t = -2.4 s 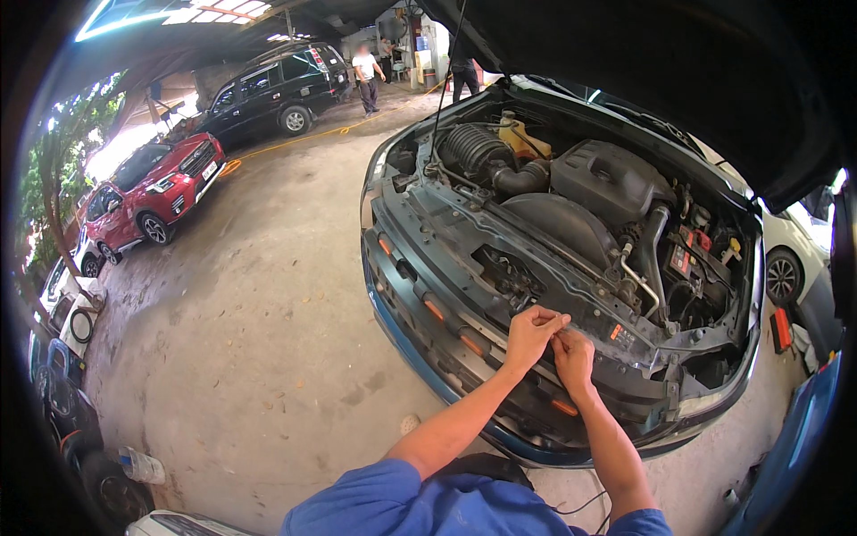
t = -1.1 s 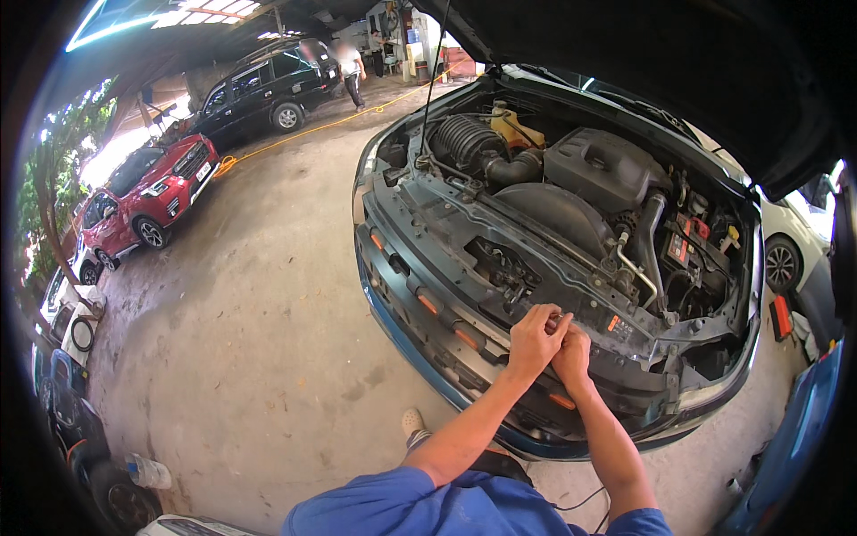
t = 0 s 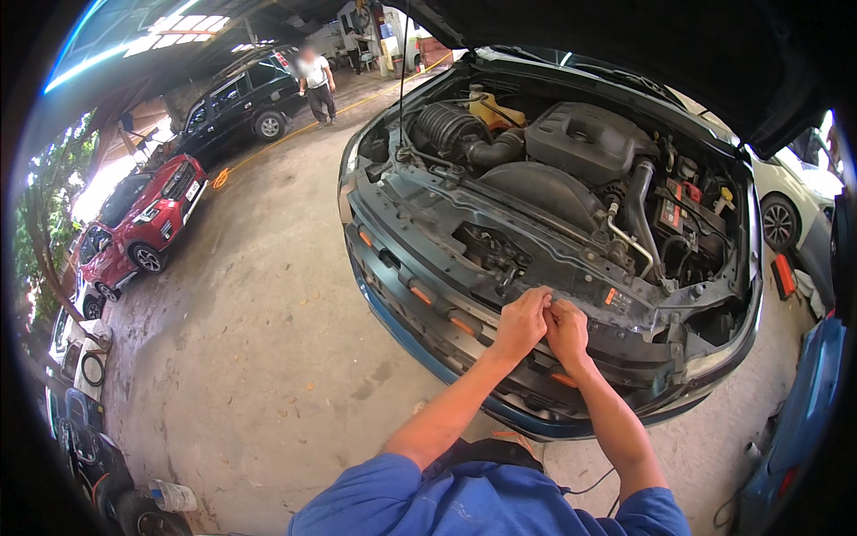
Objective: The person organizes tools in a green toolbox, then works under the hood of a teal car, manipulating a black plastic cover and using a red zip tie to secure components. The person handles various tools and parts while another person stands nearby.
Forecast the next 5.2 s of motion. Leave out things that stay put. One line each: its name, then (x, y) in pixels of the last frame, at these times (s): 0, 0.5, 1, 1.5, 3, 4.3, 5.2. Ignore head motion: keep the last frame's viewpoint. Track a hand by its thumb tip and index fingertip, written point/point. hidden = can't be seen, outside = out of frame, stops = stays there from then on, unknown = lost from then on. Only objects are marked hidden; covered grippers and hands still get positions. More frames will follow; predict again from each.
left hand: (545, 298)/(546, 293) (542, 290)/(548, 290) (554, 285)/(552, 300) (548, 295)/(541, 289) (547, 286)/(532, 300) (530, 288)/(534, 282) (544, 292)/(525, 298)

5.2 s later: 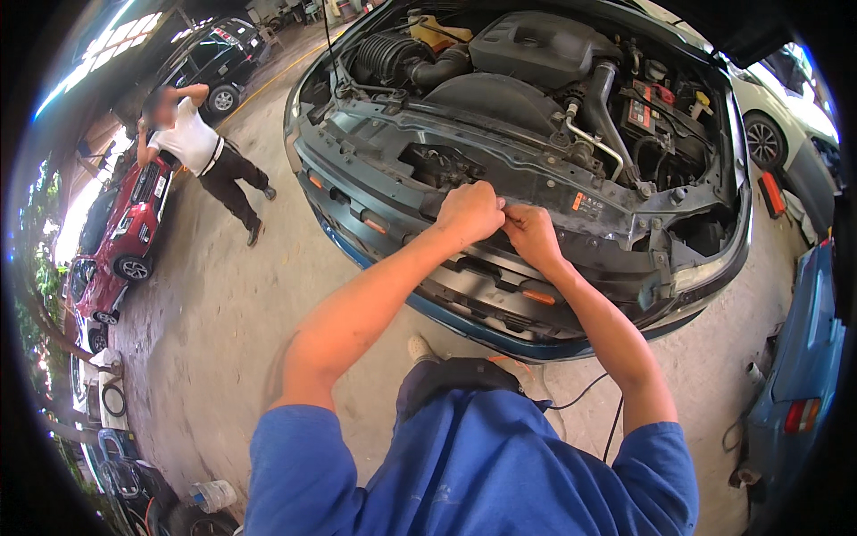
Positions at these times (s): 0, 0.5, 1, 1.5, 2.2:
left hand: (501, 203)/(483, 212) (503, 210)/(484, 208) (486, 211)/(480, 201) (512, 194)/(496, 224) (495, 214)/(495, 202)

